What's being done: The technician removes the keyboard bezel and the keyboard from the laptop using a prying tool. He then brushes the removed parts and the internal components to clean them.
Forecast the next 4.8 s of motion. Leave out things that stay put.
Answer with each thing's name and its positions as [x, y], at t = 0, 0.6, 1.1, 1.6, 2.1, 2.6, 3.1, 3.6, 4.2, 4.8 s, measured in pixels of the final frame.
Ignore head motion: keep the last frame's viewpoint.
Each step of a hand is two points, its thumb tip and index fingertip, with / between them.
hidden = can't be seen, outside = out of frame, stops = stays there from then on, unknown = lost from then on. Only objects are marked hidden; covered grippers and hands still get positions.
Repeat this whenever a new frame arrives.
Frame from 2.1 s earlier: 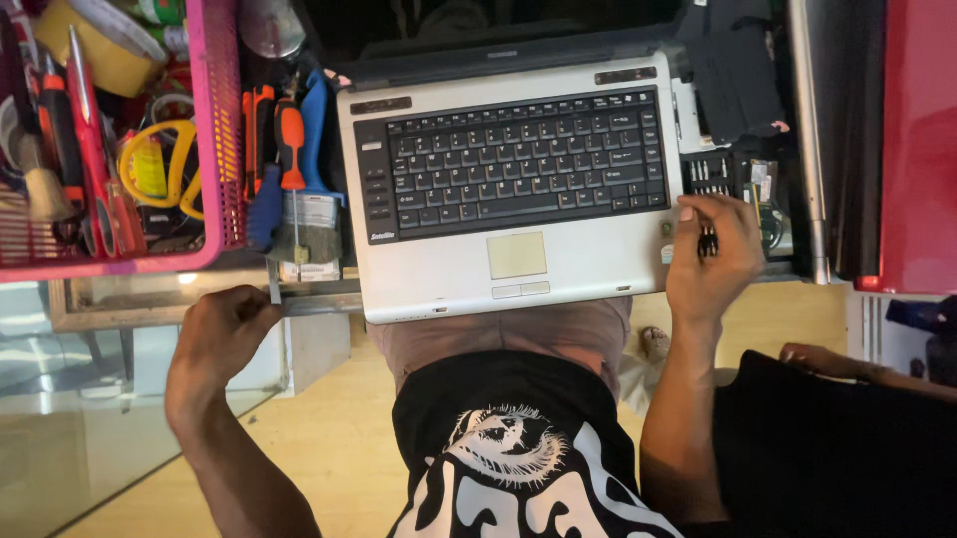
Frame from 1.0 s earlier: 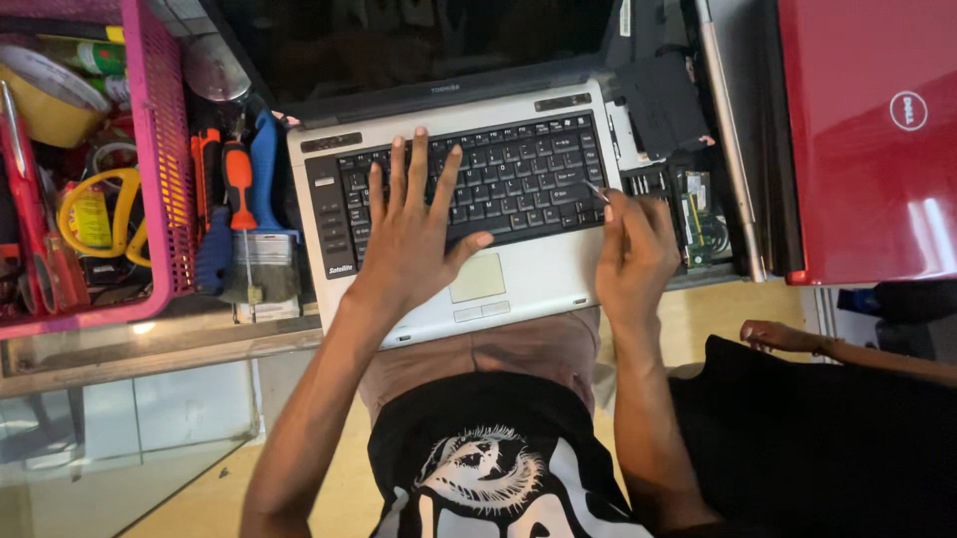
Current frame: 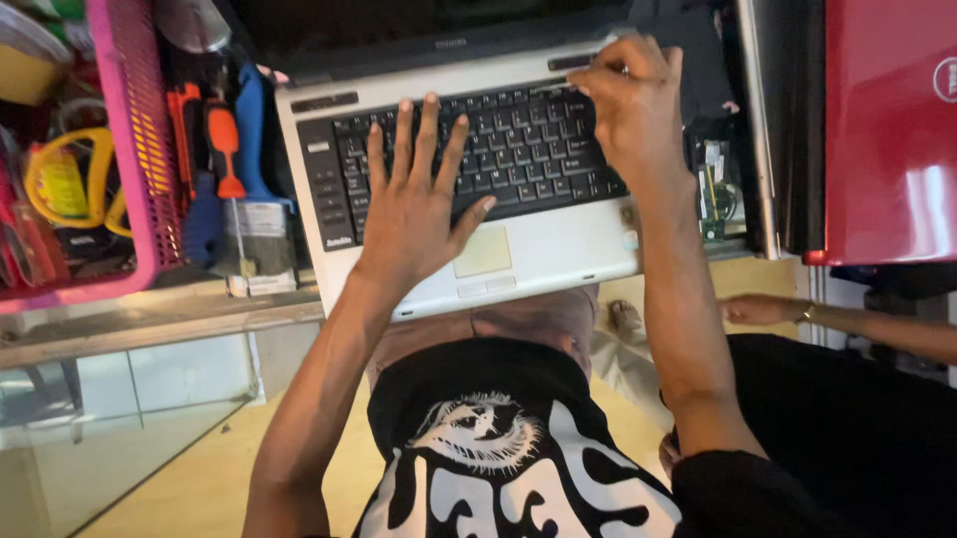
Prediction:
thin metal prying tool: [574, 82] [566, 87] [556, 85] [553, 85] [555, 85] [559, 87] [558, 89] [558, 89] [664, 120] [617, 109]
left hand: [497, 209]/[465, 127] [448, 185]/[436, 131] [514, 313]/[480, 233] [524, 309]/[479, 230] [497, 226]/[462, 170] [504, 162]/[473, 100] [498, 145]/[500, 88] [502, 151]/[506, 101] [566, 204]/[580, 129] [568, 200]/[577, 127]
right hand: [597, 92]/[568, 90] [581, 88]/[565, 81] [567, 91]/[568, 86] [567, 96]/[570, 91] [568, 96]/[570, 93] [563, 97]/[568, 93] [566, 93]/[573, 97] [575, 89]/[581, 101] [675, 137]/[677, 126] [631, 132]/[632, 117]

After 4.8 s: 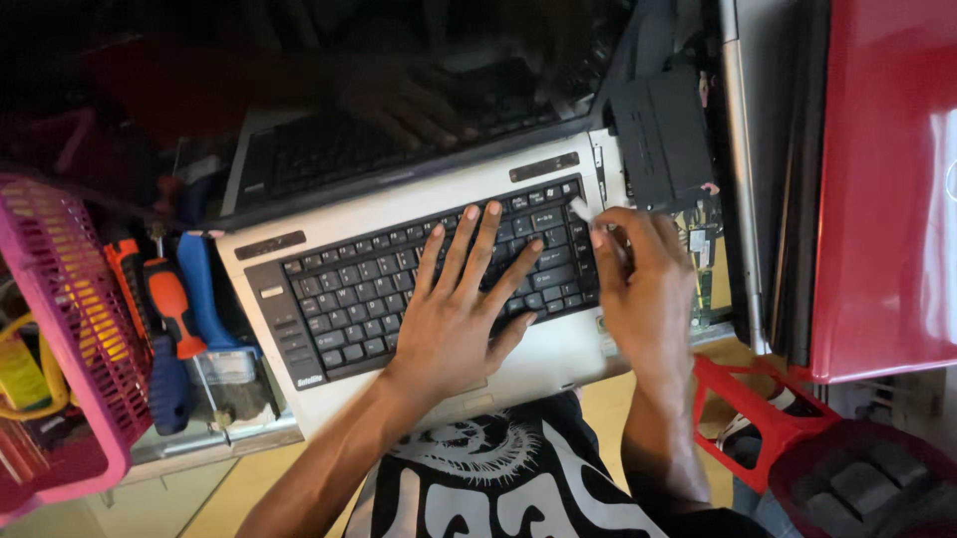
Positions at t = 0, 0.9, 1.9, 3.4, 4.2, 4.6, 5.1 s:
silver Toshiba laptop: [431, 251] [423, 254] [428, 256] [437, 241] [453, 260] [442, 275] [447, 271]
thin metal prying tool: [588, 215] [552, 204] [614, 289] [624, 293] [534, 296] [483, 297] [351, 285]
left hand: [539, 321]/[542, 249] [536, 320]/[537, 251] [290, 409]/[255, 389] [291, 393]/[254, 377] [309, 436]/[272, 403] [429, 374]/[339, 304] [386, 339]/[331, 311]
right hand: [604, 242]/[604, 226] [568, 225]/[576, 222] [609, 290]/[619, 284] [622, 301]/[632, 326] [624, 331]/[637, 354] [508, 320]/[500, 307] [365, 298]/[383, 297]

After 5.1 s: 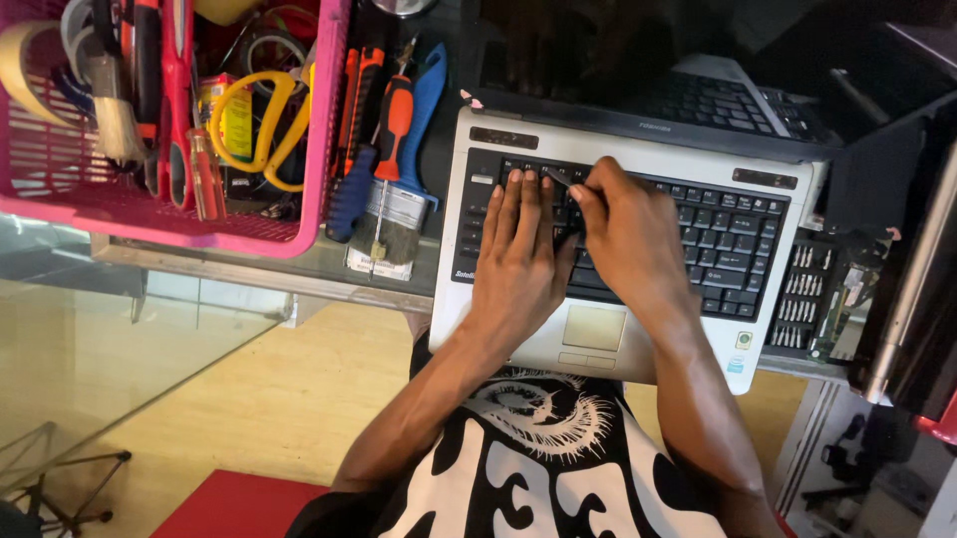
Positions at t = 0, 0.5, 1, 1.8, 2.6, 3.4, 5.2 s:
silver Toshiba laptop: [628, 212] [628, 212] [628, 212] [628, 212] [622, 215] [631, 232] hidden
thin metal prying tool: [565, 181] [555, 174] [555, 179] [559, 178] [761, 356] hidden [682, 353]
left hand: [575, 242]/[548, 192] [563, 237]/[546, 192] [551, 236]/[547, 194] [528, 165]/[508, 146] [473, 79]/[481, 71] [486, 99]/[503, 92] unknown
right hand: [574, 197]/[587, 204] [563, 184]/[581, 198] [559, 192]/[577, 201] [570, 197]/[585, 207] [753, 349]/[752, 380] [773, 371]/[752, 402] [690, 373]/[693, 347]

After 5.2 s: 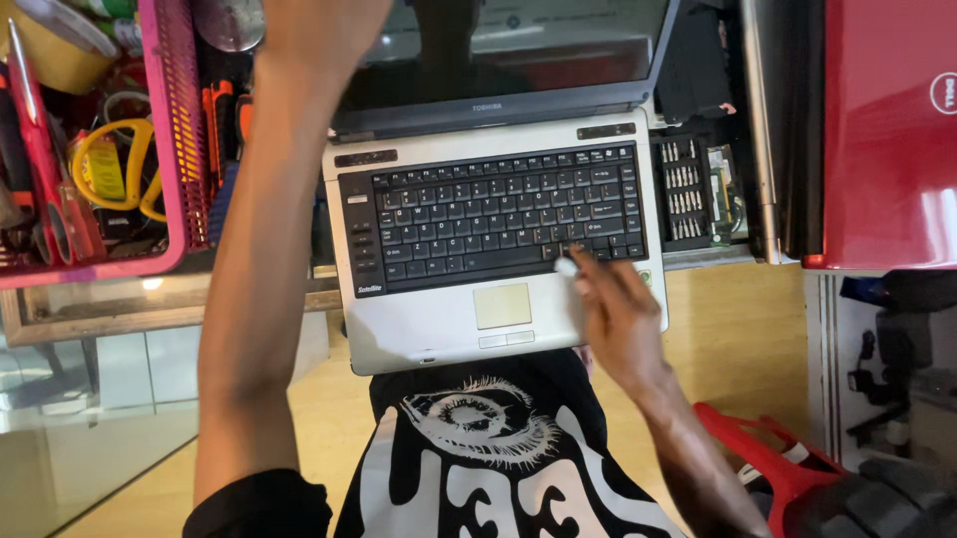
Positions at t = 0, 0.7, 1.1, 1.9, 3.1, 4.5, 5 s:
thin metal prying tool: [570, 269] [566, 160] [562, 168] [559, 168] [519, 169] [635, 153] [632, 156]
right hand: [583, 284]/[577, 260] [578, 173]/[587, 181] [570, 188]/[576, 198] [562, 185]/[569, 199] [526, 179]/[535, 200] [636, 166]/[671, 201] [635, 170]/[641, 192]

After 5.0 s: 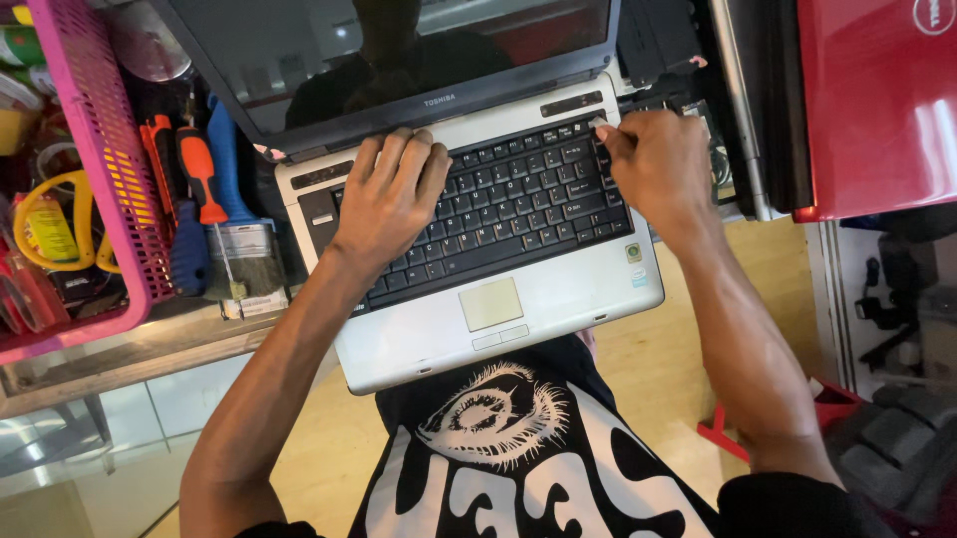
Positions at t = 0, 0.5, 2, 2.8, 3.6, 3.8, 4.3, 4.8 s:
left hand: [448, 162]/[438, 159] [448, 164]/[437, 160] [502, 162]/[503, 133] outside outside [227, 11]/outside [201, 39]/[177, 13] [204, 30]/[203, 14]
right hand: [607, 141]/[616, 163] [609, 138]/[620, 167] [598, 140]/[623, 164] [594, 112]/[624, 121] [594, 113]/[623, 127] [601, 119]/[623, 130] [650, 253]/[653, 293] [647, 258]/[653, 300]

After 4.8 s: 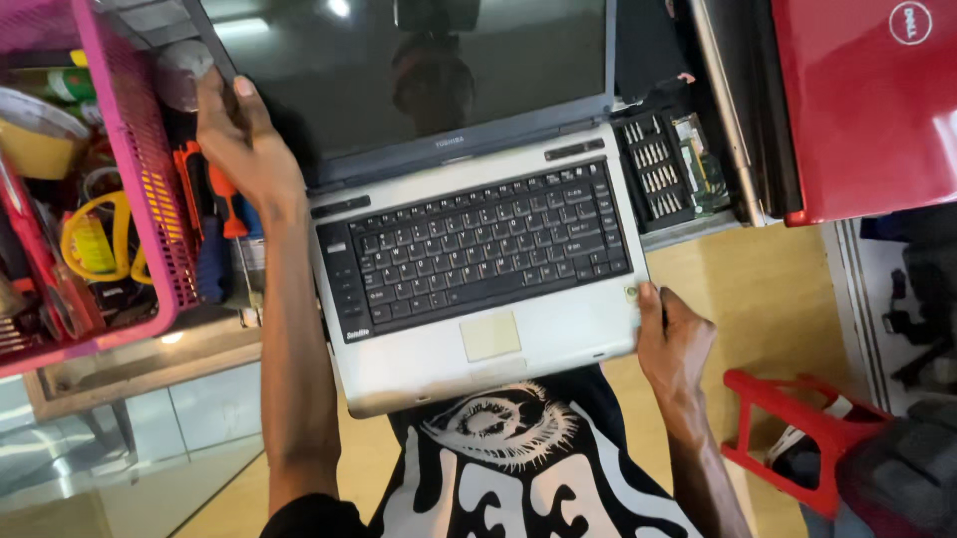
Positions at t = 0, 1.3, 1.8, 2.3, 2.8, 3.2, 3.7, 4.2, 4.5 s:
thin metal prying tool: hidden [618, 187] [624, 184] [623, 180] [617, 166] [597, 175] [598, 172] [600, 176] [641, 137]
left hand: [237, 89]/[238, 70] [246, 76]/[260, 100] [259, 74]/[275, 100] [271, 73]/[287, 104] [278, 86]/[247, 100] [556, 182]/[536, 122] [564, 175]/[547, 124] [570, 165]/[550, 125] [571, 165]/[551, 123]
right hand: [649, 295]/[655, 336] [620, 197]/[622, 198] [622, 200]/[624, 203] [611, 196]/[623, 190] [625, 187]/[622, 170] [602, 189]/[618, 194] [595, 185]/[611, 199] [602, 193]/[618, 204] [660, 154]/[656, 157]

